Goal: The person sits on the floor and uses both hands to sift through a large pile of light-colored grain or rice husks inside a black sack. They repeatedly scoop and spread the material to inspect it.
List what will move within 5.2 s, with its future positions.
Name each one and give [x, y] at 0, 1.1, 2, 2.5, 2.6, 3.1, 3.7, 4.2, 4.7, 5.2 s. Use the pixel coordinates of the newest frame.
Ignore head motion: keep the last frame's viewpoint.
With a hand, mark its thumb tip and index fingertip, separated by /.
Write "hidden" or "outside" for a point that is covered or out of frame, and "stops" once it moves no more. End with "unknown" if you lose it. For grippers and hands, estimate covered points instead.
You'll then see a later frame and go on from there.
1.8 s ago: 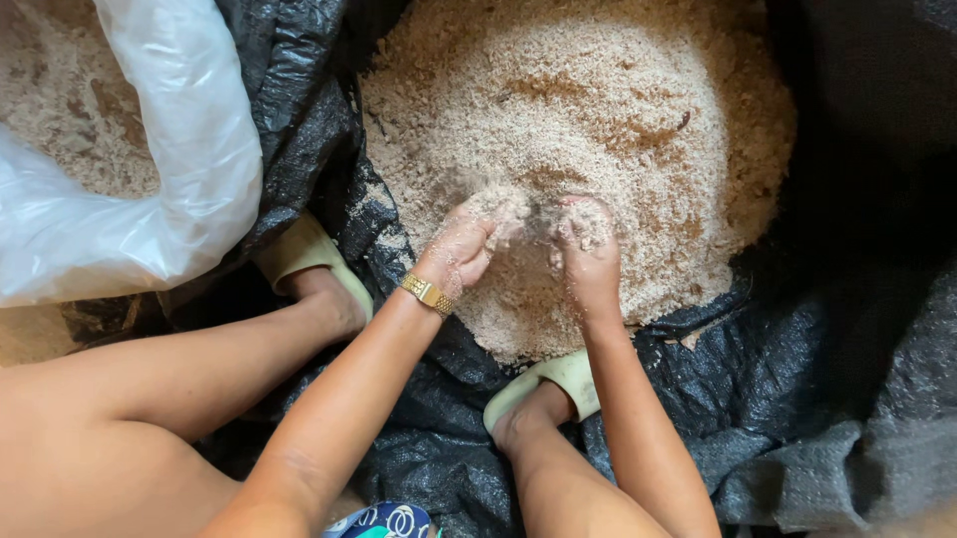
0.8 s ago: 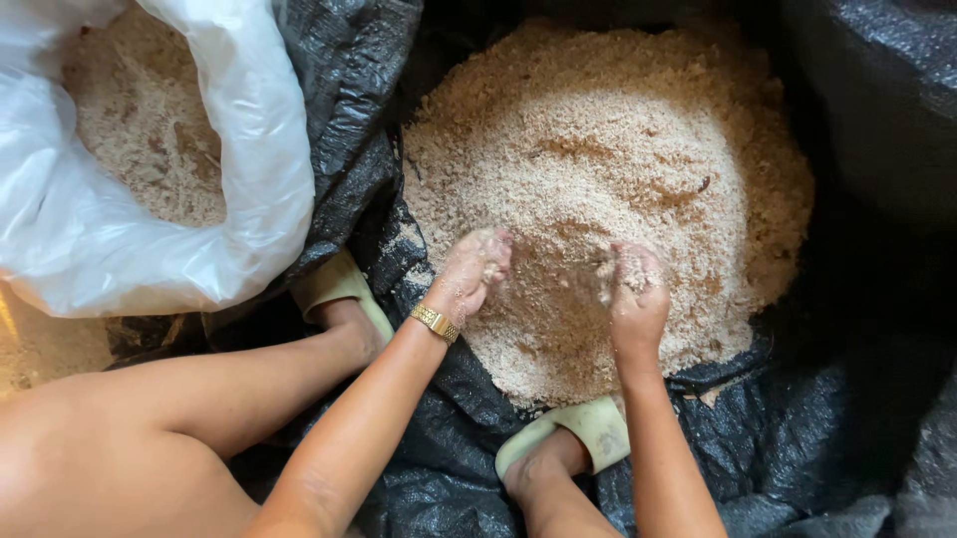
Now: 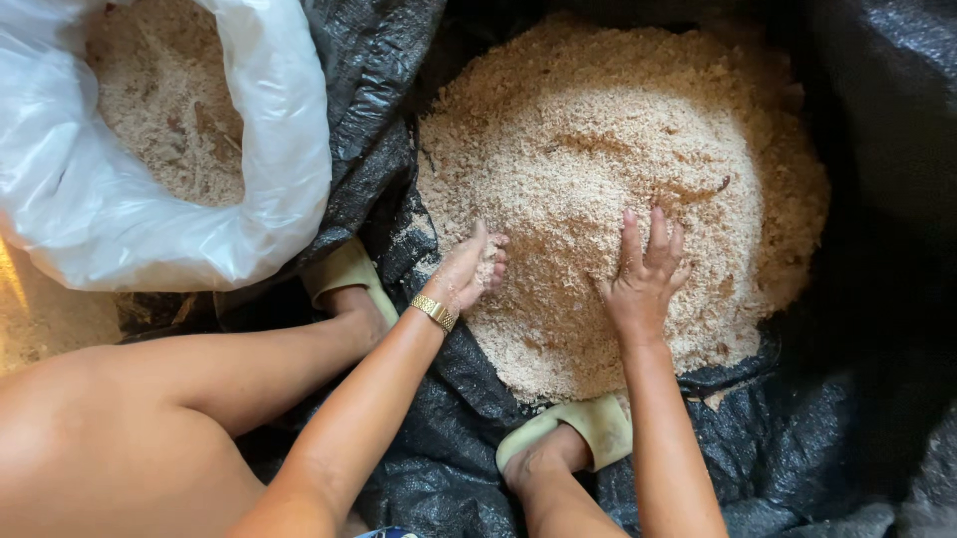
left hand: [480, 219]/[507, 240] [474, 161]/[468, 158] [502, 240]/[500, 221] [458, 189]/[488, 215] [459, 188]/[494, 214] [530, 214]/[533, 222] [540, 206]/[555, 222] [580, 240]/[594, 242] [603, 269]/[601, 265] [589, 277]/[586, 288]
right hand: [619, 281]/[625, 209] [619, 279]/[630, 211] [623, 282]/[632, 215] [617, 279]/[628, 216] [608, 276]/[626, 216] [615, 275]/[624, 216] [561, 300]/[567, 270] [595, 281]/[591, 277] [611, 273]/[596, 291] [592, 286]/[588, 300]

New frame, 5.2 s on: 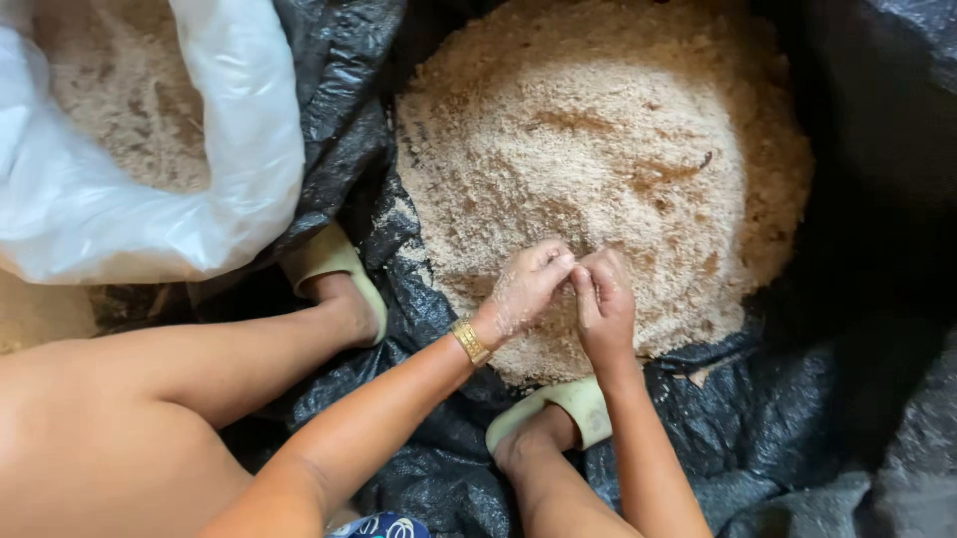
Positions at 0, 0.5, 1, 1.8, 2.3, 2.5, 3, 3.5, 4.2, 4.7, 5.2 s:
pile of light-colored grain: [598, 179] [598, 179] [598, 179] [598, 179] [598, 179] [598, 179] [619, 188] [609, 178] [597, 176] [606, 168] [607, 186]
left hand: [573, 257]/[571, 268] [589, 244]/[594, 256] [545, 213]/[551, 234] [454, 172]/[460, 191] [477, 132]/[475, 158] [463, 37]/[443, 27] [441, 79]/[428, 65] [489, 110]/[471, 99] [540, 189]/[536, 157] [578, 160]/[569, 130] [542, 131]/[546, 138]
right hand: [575, 266]/[571, 280] [607, 262]/[607, 263] [640, 265]/[639, 254] [589, 289]/[652, 249] [586, 290]/[652, 245] [589, 291]/[655, 247] [588, 291]/[656, 252] [586, 286]/[652, 247] [558, 235]/[596, 192] [611, 211]/[628, 218] [707, 212]/[751, 188]

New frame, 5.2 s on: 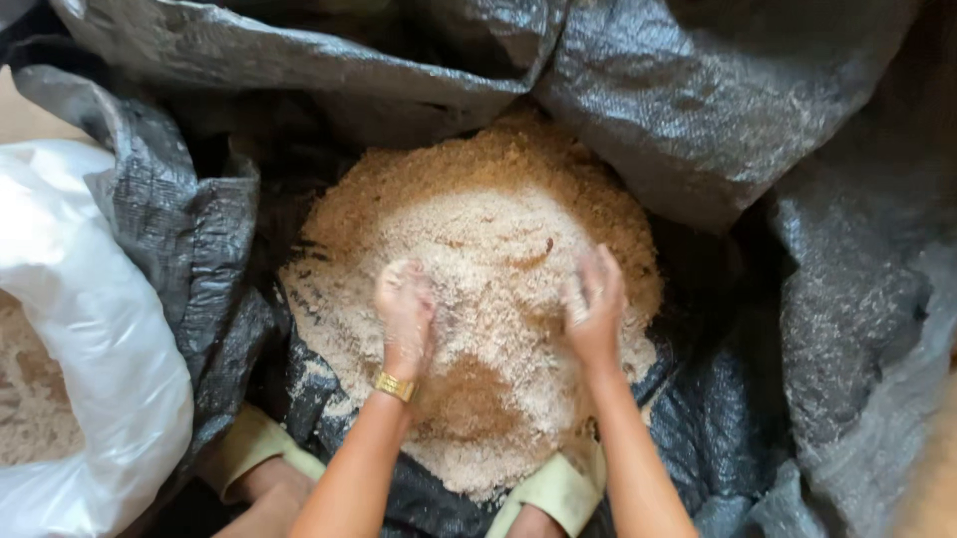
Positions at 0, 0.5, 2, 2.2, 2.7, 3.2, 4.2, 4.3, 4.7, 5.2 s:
left hand: [411, 264]/[416, 268] [469, 302]/[440, 273] [444, 296]/[408, 263] [445, 299]/[405, 276] [440, 273]/[407, 266] [420, 307]/[406, 277] [421, 309]/[400, 254] [414, 298]/[402, 254] [402, 292]/[405, 263] [402, 288]/[401, 254]
right hand: [563, 284]/[585, 255] [524, 311]/[560, 285] [628, 318]/[644, 306] [597, 327]/[622, 306] [515, 309]/[543, 281] [506, 298]/[515, 295] [629, 370]/[639, 368] [635, 364]/[642, 363] [665, 375]/[672, 379] [627, 275]/[651, 259]

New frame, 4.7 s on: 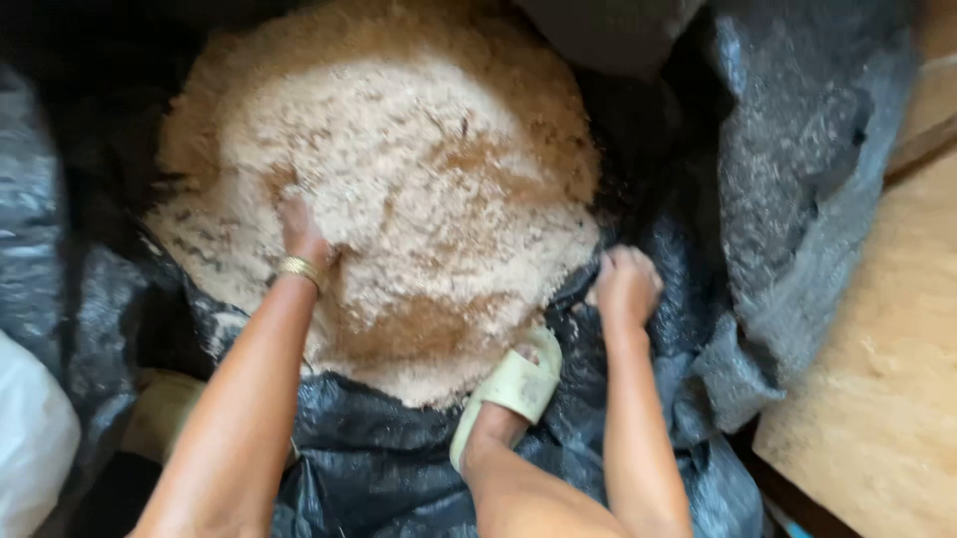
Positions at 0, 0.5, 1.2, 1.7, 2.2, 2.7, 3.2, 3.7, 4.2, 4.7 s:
left hand: [308, 219]/[300, 184] [306, 214]/[291, 175] [308, 218]/[299, 178] [305, 202]/[293, 173] [316, 207]/[307, 181] [323, 235]/[316, 202] [323, 227]/[317, 198] [317, 225]/[311, 199] [314, 234]/[311, 203] [311, 231]/[304, 199]
right hand: [603, 257]/[610, 260] [551, 155]/[576, 132] [433, 192]/[460, 160] [452, 190]/[456, 171] [494, 165]/[452, 152] [489, 163]/[465, 206] [400, 247]/[388, 230] [433, 235]/[432, 236] [468, 230]/[474, 251] [413, 333]/[383, 293]

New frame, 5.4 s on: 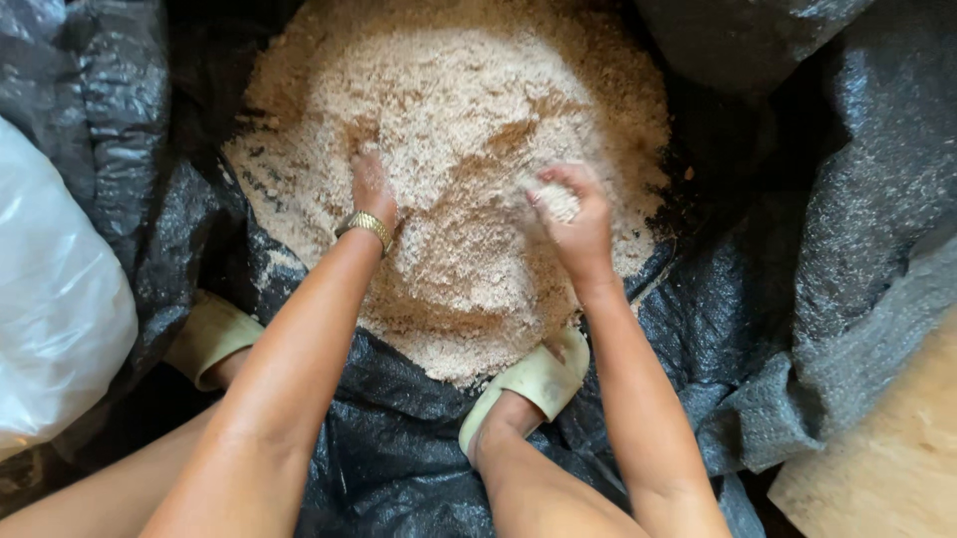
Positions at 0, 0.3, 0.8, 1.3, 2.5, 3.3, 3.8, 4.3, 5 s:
pile of light-colored grain: [450, 172] [449, 171] [449, 175] [447, 176] [447, 171] [450, 179] [458, 201] [458, 201] [471, 197]
left hand: [373, 189]/[372, 153] [376, 190]/[375, 156] [379, 183]/[376, 157] [377, 147]/[364, 148] [384, 178]/[375, 148] [380, 144]/[366, 146] [374, 229]/[345, 192] [380, 381]/[359, 322] [429, 351]/[403, 327]
right hand: [527, 192]/[539, 178] [558, 174]/[545, 190] [534, 166]/[540, 158] [460, 280]/[462, 231] [526, 160]/[540, 171] [528, 235]/[527, 218] [546, 310]/[550, 278] [593, 285]/[594, 243] [497, 349]/[529, 329]

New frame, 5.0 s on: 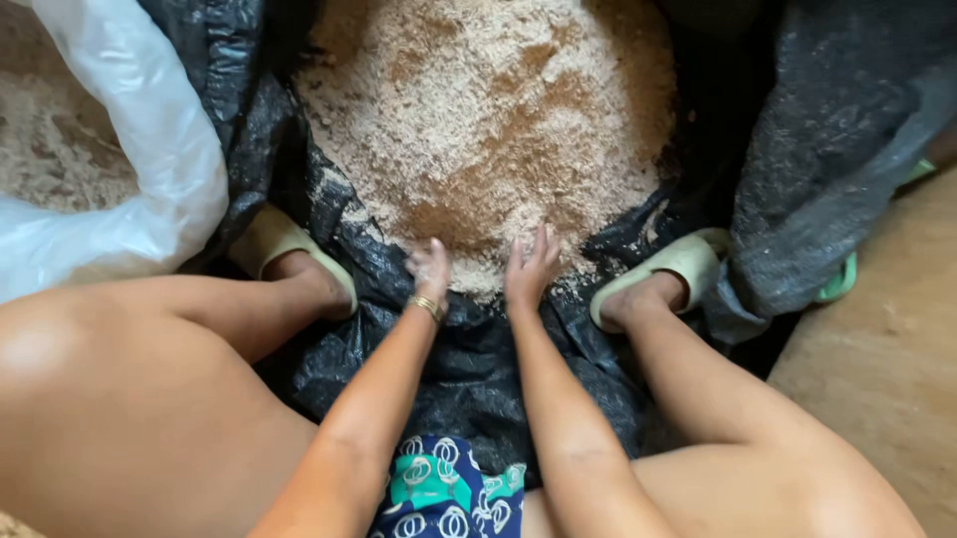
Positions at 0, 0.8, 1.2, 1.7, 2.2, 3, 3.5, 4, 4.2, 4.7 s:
left hand: [451, 263]/[426, 245] [488, 149]/[468, 143] [484, 108]/[489, 131] [467, 141]/[468, 140] [404, 93]/[454, 144] [406, 134]/[425, 160] [437, 157]/[441, 155] [391, 134]/[417, 153] [394, 140]/[414, 170] [433, 179]/[429, 161]
right hand: [513, 242]/[541, 223] [496, 174]/[510, 162] [508, 123]/[509, 129] [512, 123]/[522, 112] [540, 110]/[503, 141] [542, 121]/[512, 145] [554, 145]/[527, 167] [547, 152]/[523, 177] [570, 141]/[532, 186] [533, 143]/[519, 154]

